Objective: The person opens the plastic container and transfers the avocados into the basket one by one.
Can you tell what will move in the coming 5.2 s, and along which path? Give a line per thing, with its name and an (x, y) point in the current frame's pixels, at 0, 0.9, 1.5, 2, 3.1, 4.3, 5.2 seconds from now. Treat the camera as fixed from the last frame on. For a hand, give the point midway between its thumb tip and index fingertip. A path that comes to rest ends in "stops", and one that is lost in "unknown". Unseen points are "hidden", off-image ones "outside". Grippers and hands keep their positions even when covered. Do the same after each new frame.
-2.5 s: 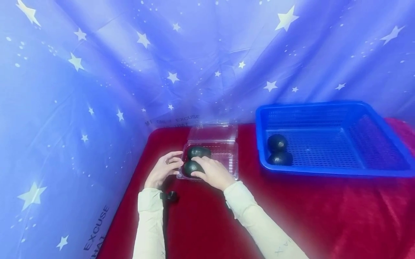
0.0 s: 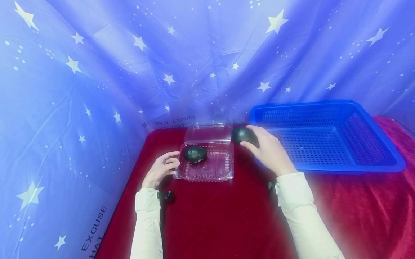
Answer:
dark green avocado: (244, 136) (264, 134) (274, 137) (280, 141) (290, 138) (294, 137) (294, 137)
right hand: (250, 134) (270, 132) (279, 135) (285, 138) (284, 141) (233, 140) (210, 147)

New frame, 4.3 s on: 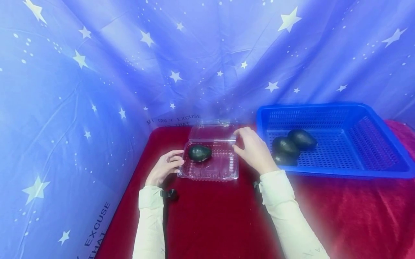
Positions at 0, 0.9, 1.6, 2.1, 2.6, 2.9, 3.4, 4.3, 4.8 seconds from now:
dark green avocado: (200, 153) (200, 153) (200, 153) (199, 155) (196, 163) (199, 158) (212, 150) (236, 141) (250, 137)
right hand: (239, 140) (216, 147) (205, 157) (202, 158) (201, 163) (203, 158) (216, 150) (241, 140) (254, 135)

